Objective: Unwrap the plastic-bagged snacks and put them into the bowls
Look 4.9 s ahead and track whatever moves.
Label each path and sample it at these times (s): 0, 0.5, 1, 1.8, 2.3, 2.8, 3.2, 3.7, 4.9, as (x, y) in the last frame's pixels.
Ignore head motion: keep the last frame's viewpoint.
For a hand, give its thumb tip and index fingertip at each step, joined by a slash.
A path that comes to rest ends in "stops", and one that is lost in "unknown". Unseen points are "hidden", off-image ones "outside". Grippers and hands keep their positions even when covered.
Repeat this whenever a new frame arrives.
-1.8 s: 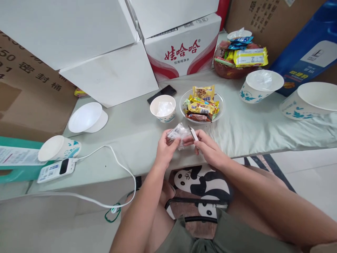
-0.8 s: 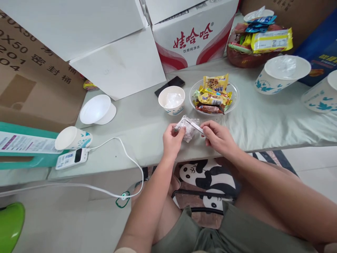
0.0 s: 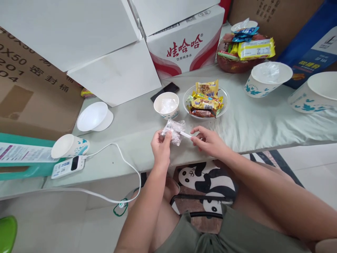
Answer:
white utility knife: (190, 136) (197, 131) stops
clear plastic wrap: (174, 131) (173, 139) (184, 142) (187, 136) (187, 139) (182, 140) (176, 142) (171, 138) (173, 134)
bunch of small snack packets: (174, 131) (173, 140) (184, 143) (187, 141) (186, 142) (185, 142) (179, 143) (176, 145) (186, 143)
left hand: (169, 130)/(166, 132) (165, 136)/(166, 134) (181, 143)/(181, 136) (176, 135)/(176, 138) (172, 135)/(166, 130) (159, 133)/(156, 126) (166, 133)/(166, 138) (155, 125)/(163, 135) (158, 123)/(165, 131)
right hand: (190, 138)/(190, 136) (202, 131)/(203, 134) (189, 146)/(186, 145) (203, 138)/(199, 142) (198, 147)/(195, 129) (209, 137)/(202, 133) (186, 149)/(178, 143) (180, 143)/(173, 141) (183, 152)/(184, 138)

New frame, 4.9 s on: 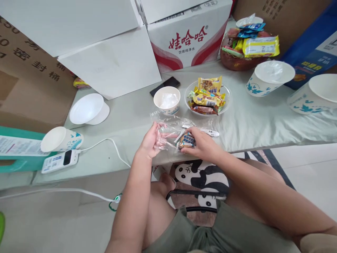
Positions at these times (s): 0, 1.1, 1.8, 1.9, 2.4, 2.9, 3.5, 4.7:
clear plastic wrap: (173, 130) (169, 130) (170, 128) (170, 126) (172, 132) (175, 138) (174, 139) (171, 145)
bunch of small snack packets: (186, 140) (185, 139) (186, 141) (187, 141) (202, 126) (211, 91) (210, 90) hidden
left hand: (158, 118)/(165, 127) (167, 124)/(168, 126) (160, 120)/(155, 123) (159, 118)/(154, 121) (156, 119)/(153, 123) (159, 119)/(156, 122) (159, 120)/(155, 123) (156, 120)/(153, 121)
right hand: (182, 149)/(184, 135) (186, 130)/(188, 130) (185, 137)/(181, 131) (186, 137)/(181, 132) (213, 119)/(209, 111) (210, 84)/(214, 66) (214, 107)/(210, 97) (175, 89)/(183, 86)

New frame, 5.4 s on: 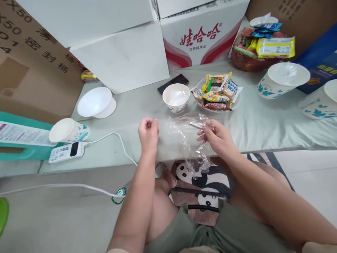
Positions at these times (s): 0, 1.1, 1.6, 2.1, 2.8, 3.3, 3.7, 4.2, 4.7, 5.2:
clear plastic wrap: (187, 141) (184, 140) (184, 143) (195, 141) (201, 143) (201, 140) (195, 141) (185, 139) (186, 139) (184, 144)
left hand: (160, 123)/(156, 127) (156, 128)/(158, 127) (161, 126)/(159, 123) (168, 122)/(163, 122) (162, 126)/(160, 126) (171, 132)/(168, 126) (166, 135)/(171, 126) (160, 136)/(166, 127) (166, 130)/(167, 123) (156, 127)/(159, 115)
right hand: (201, 124)/(203, 127) (212, 122)/(210, 119) (213, 125)/(214, 124) (223, 127)/(225, 120) (240, 124)/(239, 128) (229, 133)/(231, 119) (236, 131)/(236, 126) (210, 145)/(205, 146) (213, 155)/(213, 157) (186, 140)/(190, 141)

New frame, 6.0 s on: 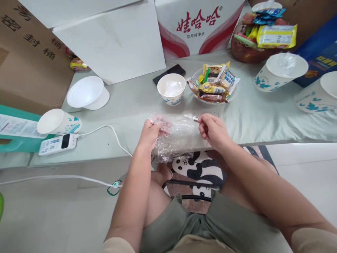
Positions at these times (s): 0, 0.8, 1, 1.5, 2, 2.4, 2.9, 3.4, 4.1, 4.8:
clear plastic wrap: (176, 136) (170, 134) (173, 136) (180, 141) (187, 136) (190, 143) (187, 128) (186, 133) (186, 139) hidden
left hand: (166, 124)/(166, 122) (169, 118)/(166, 116) (172, 121)/(169, 117) (176, 126)/(176, 120) (183, 129)/(181, 118) (172, 120)/(176, 125) (177, 123)/(168, 107) (176, 122)/(176, 120) (178, 129)/(178, 120) (157, 118)/(158, 117)
right hand: (198, 114)/(199, 123) (268, 42)/(263, 60) (263, 60)/(257, 70) (195, 128)/(198, 126) (199, 120)/(204, 121) (212, 119)/(207, 126) (199, 126)/(203, 120) (206, 123)/(202, 123) (190, 136)/(189, 139) (163, 83)/(160, 79)

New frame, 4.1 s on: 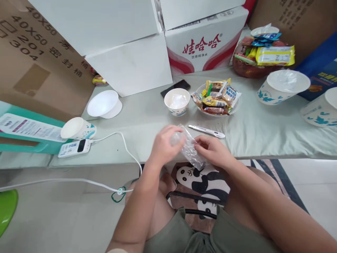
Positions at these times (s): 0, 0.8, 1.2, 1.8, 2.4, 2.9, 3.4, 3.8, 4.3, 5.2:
clear plastic wrap: (190, 148) hidden hidden (175, 100) stops
bunch of small snack packets: (219, 92) (219, 92) (219, 92) (219, 92) (219, 92) (219, 92) (238, 74) (239, 71) (242, 70) (263, 62)
clear bowl of snacks: (216, 99) (216, 99) (216, 99) (216, 99) (216, 99) (218, 94) (234, 82) (235, 80) (239, 77) (262, 70)
medium paper bowl with plastic inside: (283, 86) (283, 86) (283, 86) (283, 86) (283, 86) (275, 76) (274, 71) (268, 57) (258, 48) (258, 48)
red basket of snacks: (262, 56) (262, 56) (262, 56) (262, 56) (262, 56) (262, 56) (262, 56) (259, 34) (256, 25) (256, 25)
left hand: (182, 138)/(182, 129) (163, 128)/(163, 126) (144, 124)/(145, 125) (153, 123)/(155, 124) (211, 114)/(197, 103) (215, 111)/(210, 96) (233, 98)/(227, 82) (234, 96)/(228, 80) (235, 94)/(232, 78) unknown
right hand: (193, 145)/(192, 148) (169, 96)/(167, 93) (152, 95)/(157, 93) (231, 102)/(243, 102) (282, 94)/(301, 92) (261, 92)/(275, 79) (259, 80)/(266, 75) (252, 63)/(261, 61) (266, 65)/(274, 53) (257, 96)/(259, 93)

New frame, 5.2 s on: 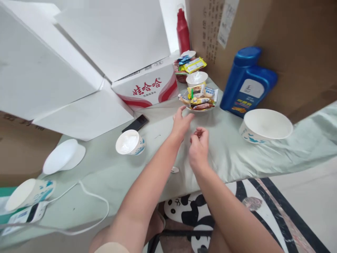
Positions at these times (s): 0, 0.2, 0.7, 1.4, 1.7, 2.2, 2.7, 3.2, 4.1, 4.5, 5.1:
white plastic bowl: (64, 157) (64, 157) (64, 157) (78, 163) (80, 173) (158, 137) (169, 138) (169, 138) hidden hidden hidden
right hand: (193, 135)/(197, 131) (182, 140)/(188, 135) (109, 179)/(114, 171) (78, 169)/(81, 170) (80, 181)/(78, 184) (163, 156)/(158, 156) (163, 165)/(153, 156) (88, 183)/(76, 183) (69, 140)/(64, 131) (72, 138)/(74, 131) (66, 141)/(64, 130)

